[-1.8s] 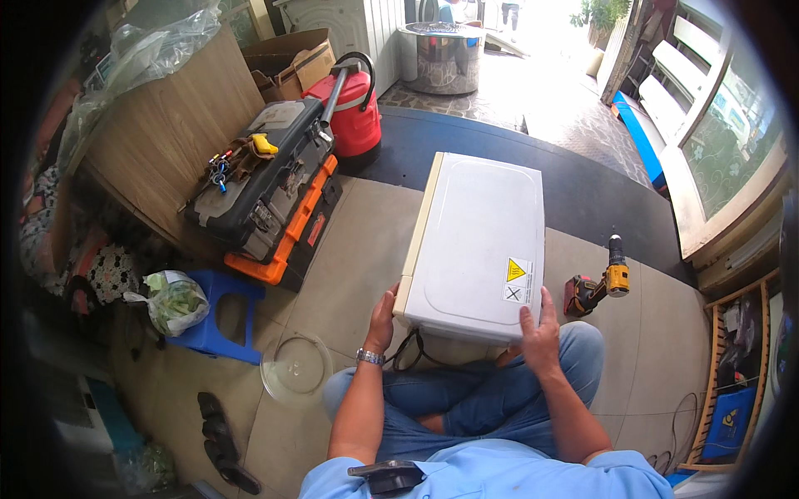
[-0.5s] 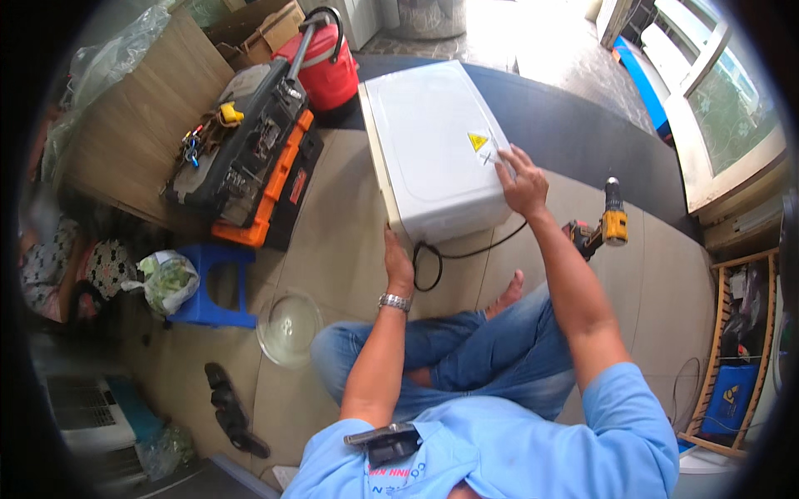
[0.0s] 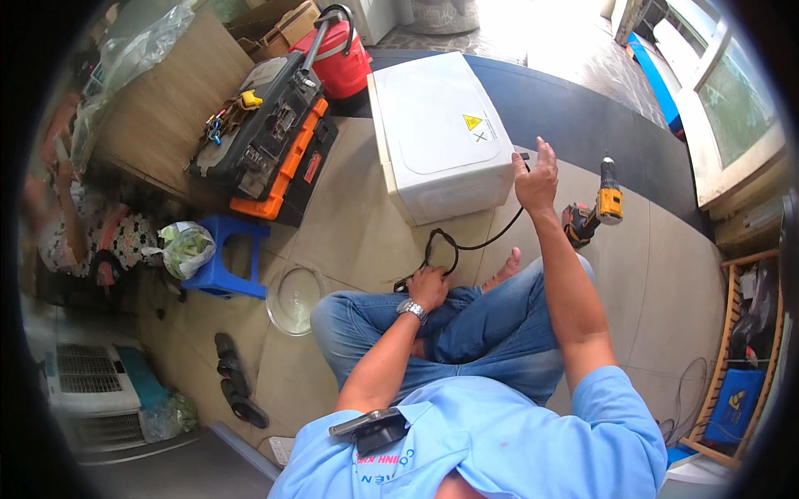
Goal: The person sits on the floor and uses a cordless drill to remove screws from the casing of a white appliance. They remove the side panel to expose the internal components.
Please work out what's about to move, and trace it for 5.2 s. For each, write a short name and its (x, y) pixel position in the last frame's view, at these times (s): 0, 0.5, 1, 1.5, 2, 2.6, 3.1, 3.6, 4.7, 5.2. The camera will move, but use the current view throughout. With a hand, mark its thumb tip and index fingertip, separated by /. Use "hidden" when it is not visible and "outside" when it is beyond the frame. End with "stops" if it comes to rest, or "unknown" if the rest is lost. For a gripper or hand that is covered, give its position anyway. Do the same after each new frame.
black power cord: (447, 247) (453, 205) (557, 113) (553, 176) stops
yellow and black cordless drill: (599, 207) (599, 207) (599, 207) (599, 207) (602, 202) (660, 247) (499, 290) (477, 257) (489, 258) (489, 255)
left hand: (451, 279)/(440, 268) (438, 243)/(457, 246) (576, 228)/(583, 182) (430, 305)/(426, 294) (438, 297)/(433, 290) (480, 269)/(483, 262) (471, 255)/(475, 260) (469, 236)/(469, 239) (479, 231)/(464, 231) (479, 231)/(462, 228)
right hand: (516, 155)/(540, 140) (480, 242)/(487, 225) (589, 149)/(527, 140) (646, 214)/(646, 209) (578, 204)/(585, 207) (631, 237)/(676, 197) (512, 301)/(477, 266) (499, 278)/(469, 239) (503, 270)/(489, 246) (503, 271)/(488, 245)

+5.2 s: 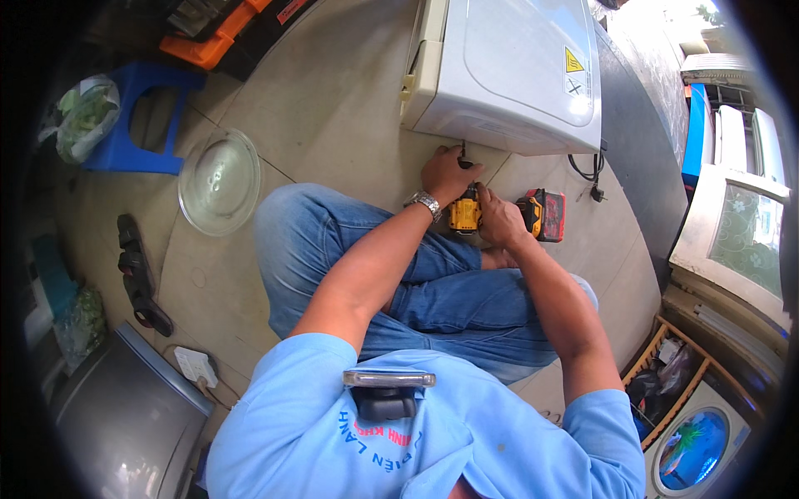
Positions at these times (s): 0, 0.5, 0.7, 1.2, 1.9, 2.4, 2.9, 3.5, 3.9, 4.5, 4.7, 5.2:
white microwave oven: (508, 71) (508, 71) (508, 71) (508, 71) (508, 71) (508, 71) (508, 71) (508, 71) (508, 71) (514, 41) (492, 40) (467, 38)
yellow and black cordless drill: (489, 212) (487, 215) (485, 211) (474, 205) (478, 205) (480, 205) (486, 210) (580, 211) (605, 236) (599, 234) (588, 239) (538, 246)
left hand: (481, 169)/(459, 152) (479, 168)/(459, 156) (472, 154)/(450, 144) (437, 142)/(432, 138) (449, 135)/(450, 131) (452, 135)/(454, 130) (453, 134)/(454, 136) (229, 177)/(225, 179) (236, 118)/(220, 109) (552, 141)/(567, 109) (507, 143)/(522, 115) (454, 146)/(479, 114)
right hand: (484, 224)/(481, 187) (481, 221)/(481, 185) (472, 218)/(476, 183) (470, 215)/(470, 183) (472, 215)/(473, 189) (473, 214)/(475, 191) (485, 222)/(476, 184) (571, 231)/(578, 200) (622, 233)/(611, 201) (607, 224)/(596, 205) (594, 227)/(578, 207) (540, 232)/(520, 210)

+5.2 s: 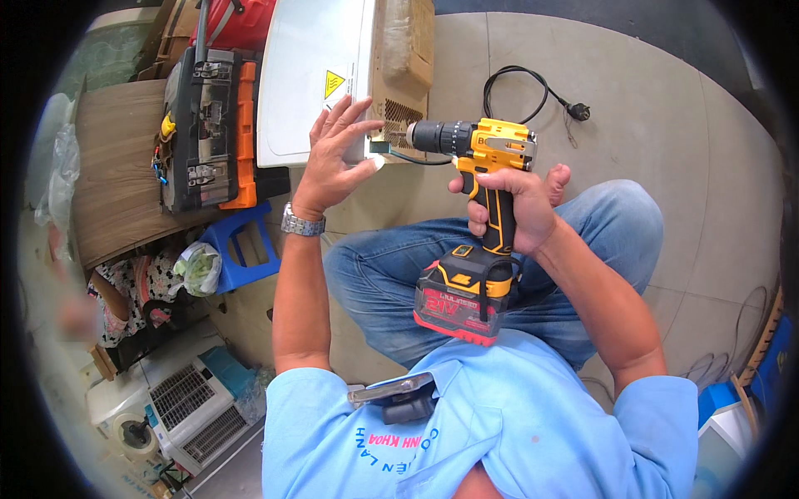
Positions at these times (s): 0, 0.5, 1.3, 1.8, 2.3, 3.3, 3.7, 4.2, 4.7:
white microwave oven: (343, 75) (340, 73) (340, 70) (339, 73) (337, 105) stops
yellow and black cordless drill: (489, 190) (481, 182) (486, 178) (487, 176) (484, 175) (524, 172) (496, 213) (502, 196) (497, 201)
left hand: (377, 162)/(378, 123) (391, 154)/(382, 130) (391, 153)/(382, 136) (393, 153)/(383, 136) (374, 147)/(380, 134) (319, 141)/(317, 137) (332, 263)/(328, 264) (425, 182)/(425, 174) (445, 162)/(447, 155)
right hand: (482, 175)/(461, 166) (475, 171)/(451, 159) (482, 163)/(457, 157) (484, 168)/(458, 158) (482, 170)/(459, 162) (514, 167)/(481, 147) (495, 193)/(469, 195) (500, 169)/(488, 173) (491, 177)/(485, 181)

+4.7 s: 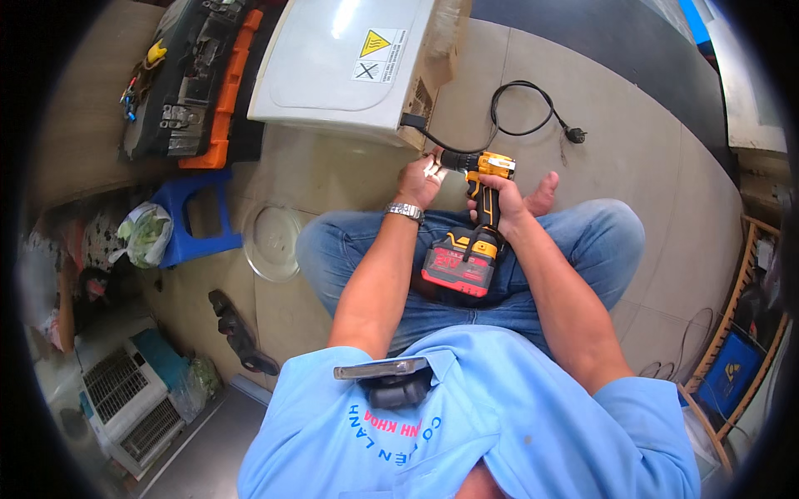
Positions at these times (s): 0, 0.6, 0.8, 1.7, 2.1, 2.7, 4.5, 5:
yellow and black cordless drill: (482, 200) (479, 200) (477, 200) (480, 200) (481, 198) (479, 196) (469, 214) (530, 148)
left hand: (431, 155)/(435, 149) (425, 154)/(432, 144) (421, 156)/(430, 144) (424, 155)/(428, 144) (406, 147)/(418, 142) (408, 145)/(418, 142) (285, 244)/(279, 243) (348, 59)/(330, 45)
right hand: (481, 177)/(472, 180) (465, 184)/(512, 192) (463, 184)/(499, 190) (465, 184)/(500, 191) (465, 185)/(496, 189) (466, 185)/(502, 189) (447, 207)/(450, 201) (527, 124)/(522, 136)

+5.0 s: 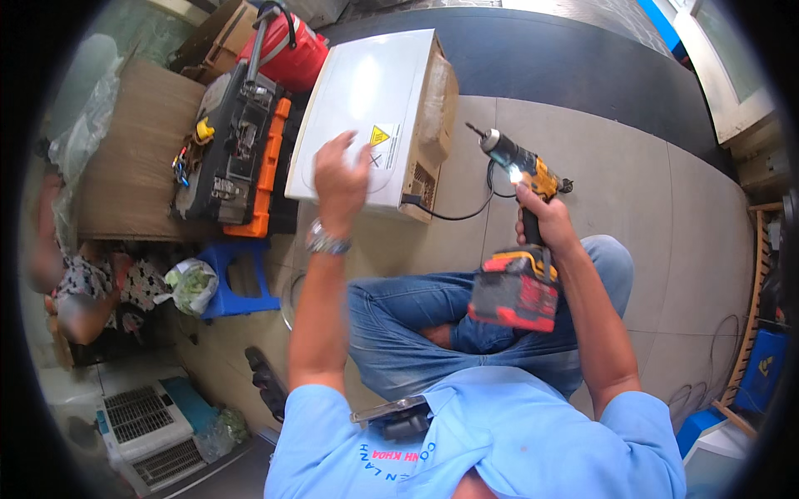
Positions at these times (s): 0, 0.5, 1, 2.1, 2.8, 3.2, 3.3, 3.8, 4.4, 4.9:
white microwave oven: (371, 122) (373, 135) (377, 157) (371, 153) stops
yellow and black cordless drill: (527, 210) (543, 198) (520, 189) (516, 178) (521, 174) (522, 175) (522, 176) (521, 189) (540, 199) (528, 196)
left hand: (366, 150)/(350, 138) (400, 165)/(387, 131) (408, 162)/(403, 138) (458, 113)/(455, 97) (461, 114)/(464, 101) (461, 113)/(463, 102) (461, 113)/(463, 105) (379, 125)/(375, 120) (321, 311)/(314, 308) (477, 209)/(475, 191)
right hand: (519, 189)/(520, 200) (534, 175)/(539, 183) (509, 171)/(534, 176) (503, 166)/(537, 168) (506, 166)/(553, 164) (507, 167)/(555, 165) (507, 167)/(556, 163) (516, 171)/(532, 180) (530, 175)/(536, 181) (518, 181)/(537, 195)

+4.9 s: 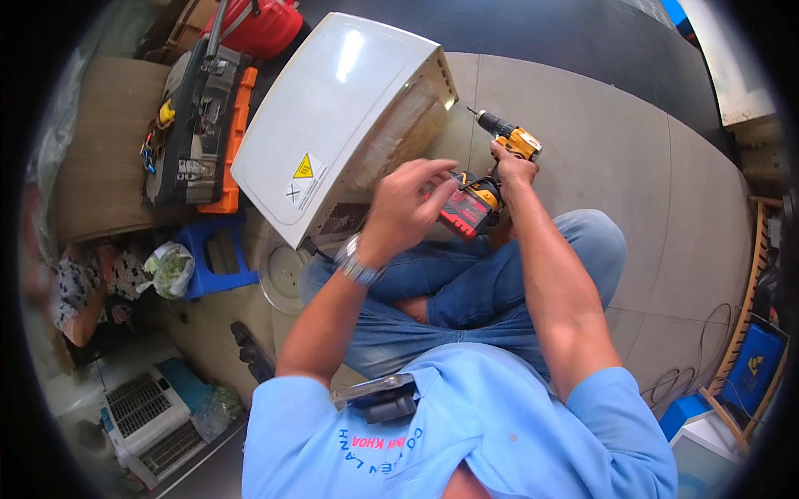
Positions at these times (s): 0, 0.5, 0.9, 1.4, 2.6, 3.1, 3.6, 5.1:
yellow and black cordless drill: (502, 160) (491, 163) (486, 165) (485, 163) (485, 164) (483, 164) (484, 163) (521, 135)
left hand: (438, 180)/(437, 161) (487, 97)/(491, 96) (454, 107)/(451, 105) (453, 107)/(447, 104) (450, 108)/(446, 105) (453, 107)/(447, 106) (447, 107)/(444, 104) (298, 285)/(295, 284)
right hand: (490, 144)/(512, 158) (483, 148)/(514, 162) (480, 153)/(514, 165) (479, 151)/(509, 164) (477, 152)/(508, 168) (476, 153)/(504, 170) (476, 153)/(502, 168) (514, 117)/(518, 120)

